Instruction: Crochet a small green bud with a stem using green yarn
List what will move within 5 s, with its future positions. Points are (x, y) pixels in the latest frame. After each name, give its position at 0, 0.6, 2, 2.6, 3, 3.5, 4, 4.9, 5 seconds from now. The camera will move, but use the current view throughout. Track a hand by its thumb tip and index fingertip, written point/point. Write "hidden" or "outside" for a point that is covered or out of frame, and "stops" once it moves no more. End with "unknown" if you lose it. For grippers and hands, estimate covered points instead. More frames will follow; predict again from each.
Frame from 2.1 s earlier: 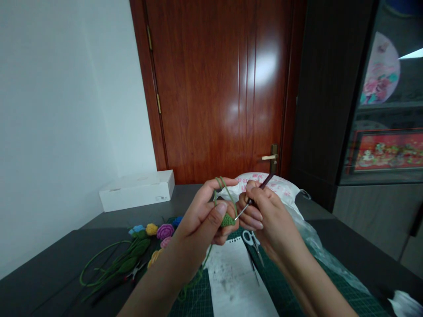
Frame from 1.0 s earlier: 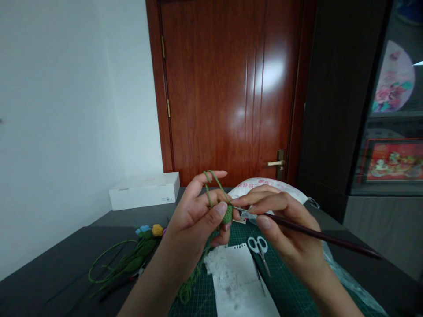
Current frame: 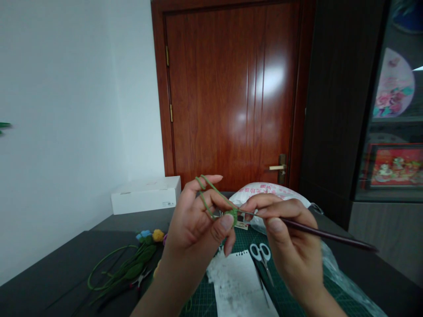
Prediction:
crochet hook with dark red handle: (297, 226) (312, 243) (263, 207) (265, 205) (263, 202) (270, 208) (274, 210) (263, 210) (261, 209)
small green crocheted bud: (231, 217) (228, 216) (239, 225) (249, 228) (257, 222) (241, 223) (242, 230) (242, 235) (243, 234)
left hand: (235, 213)/(219, 181) (239, 218)/(219, 193) (242, 215)/(219, 175) (210, 193)/(213, 168) (223, 197)/(224, 192) (251, 230)/(219, 174) (256, 237)/(219, 174) (255, 239)/(238, 194) (255, 241)/(239, 193)
right hand: (268, 218)/(260, 221) (262, 225)/(257, 225) (257, 198)/(257, 216) (264, 202)/(256, 207) (263, 198)/(259, 204) (263, 205)/(262, 209) (271, 207)/(267, 213) (263, 203)/(255, 216) (255, 204)/(249, 218)

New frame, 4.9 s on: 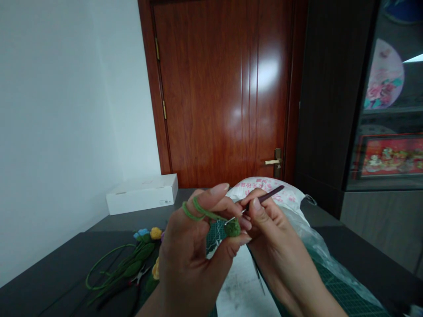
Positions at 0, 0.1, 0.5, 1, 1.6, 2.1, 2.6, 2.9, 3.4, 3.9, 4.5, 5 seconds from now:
crochet hook with dark red handle: (255, 203) (253, 202) (234, 200) (232, 218) hidden hidden hidden hidden (232, 282) (231, 285) (233, 289) (232, 285)
small green crocheted bud: (233, 228) (234, 227) (228, 213) (231, 233) (225, 297) (225, 297) (225, 301) (227, 301) (223, 299) (224, 300) stops
black tweezers: (258, 277) (258, 277) (258, 277) (257, 266) (251, 267) (254, 275) (260, 297) (251, 281) (263, 294) (266, 303) outside (256, 284)
left hand: (247, 232)/(227, 188) (248, 234)/(229, 186) (237, 217)/(226, 177) (238, 241)/(235, 204) (233, 305)/(226, 267) (230, 306)/(223, 260) (228, 309)/(226, 263) (232, 312)/(224, 263) (235, 310)/(219, 263) (238, 311)/(219, 265) (235, 308)/(216, 262) (237, 311)/(219, 267)
right hand: (254, 196)/(247, 209) (248, 197)/(242, 212) (240, 203)/(236, 218) (247, 262)/(249, 251) (247, 270)/(252, 269) (242, 284)/(247, 284) (236, 304)/(236, 308) (239, 289)/(240, 295) (243, 303)/(245, 298) (241, 311)/(243, 309) outside (243, 292)/(245, 293)

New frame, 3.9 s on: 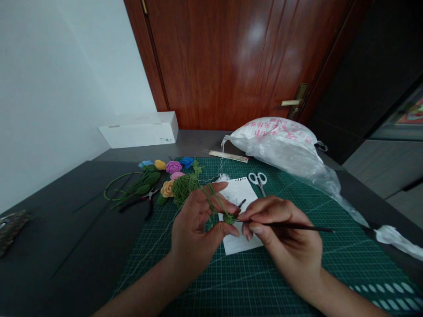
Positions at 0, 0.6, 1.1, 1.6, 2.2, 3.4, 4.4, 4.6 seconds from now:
black tweezers: (284, 225) (300, 258) (275, 208) (277, 214) (241, 225) (280, 215) (266, 200) (269, 203)
left hand: (242, 226)/(225, 189) (240, 224)/(221, 187) (241, 226)/(226, 191) (232, 223)/(226, 198) (245, 228)/(224, 184) (242, 228)/(226, 187) stops
right hand: (249, 228)/(254, 228) (254, 249)/(259, 240) (252, 214)/(257, 215) (249, 218)/(252, 218) (249, 250)/(232, 245) (253, 218)/(254, 219) (254, 201)/(254, 210) (253, 206)/(255, 212)

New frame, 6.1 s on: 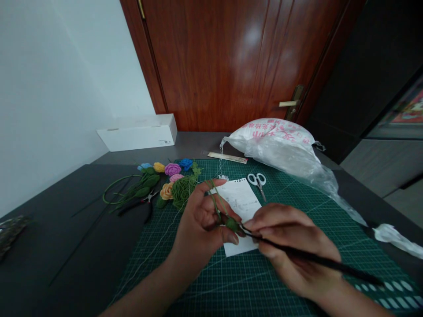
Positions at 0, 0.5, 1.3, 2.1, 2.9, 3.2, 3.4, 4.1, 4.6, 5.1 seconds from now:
crochet hook with dark red handle: hidden hidden (243, 222) (236, 203) (259, 211) (258, 211) (263, 217) (264, 211) (271, 214) (263, 206)
small green crocheted bud: (232, 225) (231, 225) (223, 214) (223, 203) (224, 210) (235, 224) (240, 232) (238, 228) (239, 227) (236, 223)
black tweezers: (304, 255) (280, 214) (255, 206) hidden hidden hidden hidden (245, 198) (245, 198) (255, 194)
left hand: (249, 238)/(224, 185) (246, 232)/(224, 187) (236, 223)/(214, 182) (222, 200)/(215, 175) (229, 222)/(210, 171) (238, 236)/(207, 168) (243, 241)/(211, 169) (244, 239)/(212, 171) (242, 236)/(214, 172) (239, 233)/(221, 180)
right hand: (257, 241)/(257, 235) (254, 218)/(257, 220) (259, 208)/(259, 207) (232, 207)/(237, 212) (252, 220)/(239, 205) (248, 222)/(247, 214) (243, 228)/(246, 220) (261, 217)/(259, 214) (262, 220)/(263, 214) (245, 210)/(247, 212)

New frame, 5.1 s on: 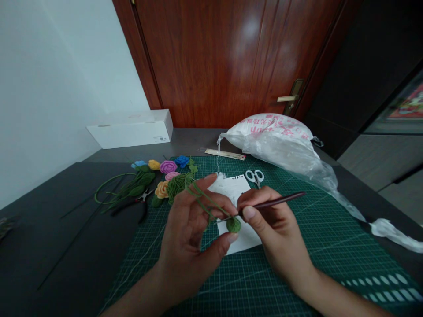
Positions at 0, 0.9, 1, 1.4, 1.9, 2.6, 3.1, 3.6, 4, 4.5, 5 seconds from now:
crochet hook with dark red handle: (262, 206) (236, 199) (236, 201) (236, 205) (236, 201) (235, 208) (235, 209) (237, 207) (237, 210) (239, 214) (241, 218)
small green crocheted bud: (233, 225) (221, 211) (223, 214) (227, 219) (226, 220) (225, 224) (227, 221) (228, 222) (229, 225) (234, 233) (233, 226)
black tweezers: (252, 193) (263, 188) (283, 171) (277, 202) (281, 212) (278, 232) (270, 208) (269, 207) (263, 205) (250, 212) (271, 195)
left hand: (237, 234)/(216, 179) (227, 216)/(207, 176) (230, 219)/(210, 179) (234, 220)/(217, 185) (229, 221)/(219, 190) (222, 222)/(220, 194) (227, 221)/(222, 190) (228, 222)/(222, 194) (229, 224)/(229, 211) (230, 233)/(231, 195) (238, 231)/(226, 187)
right hand: (243, 210)/(245, 212) (260, 179)/(268, 185) (271, 175)/(278, 173) (261, 203)/(259, 202) (264, 214)/(265, 218) (259, 231)/(254, 241) (252, 213)/(249, 212) (253, 211)/(253, 213) (248, 211)/(247, 216) (241, 217)/(243, 232) (250, 199)/(250, 202)

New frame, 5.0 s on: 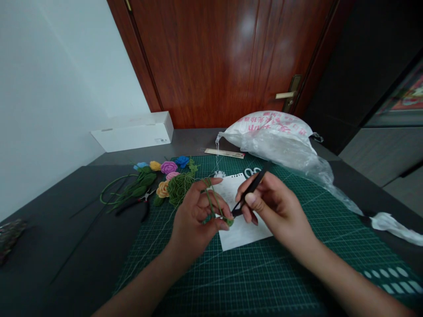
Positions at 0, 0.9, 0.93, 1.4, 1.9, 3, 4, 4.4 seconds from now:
crochet hook with dark red handle: (236, 213) (226, 200) (225, 200) (238, 203) (248, 199) (277, 196) (278, 219) (269, 201)
small green crocheted bud: (228, 221) (214, 216) (213, 216) (225, 219) (228, 218) (226, 222) (214, 214) (215, 214)
left hand: (234, 226)/(221, 184) (222, 218)/(199, 184) (223, 219)/(199, 184) (230, 227)/(207, 178) (231, 226)/(216, 181) (232, 231)/(205, 173) (227, 222)/(194, 178) (227, 223)/(196, 179)
right hand: (243, 194)/(243, 198) (246, 208)/(246, 198) (241, 209)/(242, 196) (230, 205)/(235, 207) (242, 203)/(244, 202) (267, 200)/(266, 201) (257, 220)/(252, 214) (256, 203)/(257, 205)

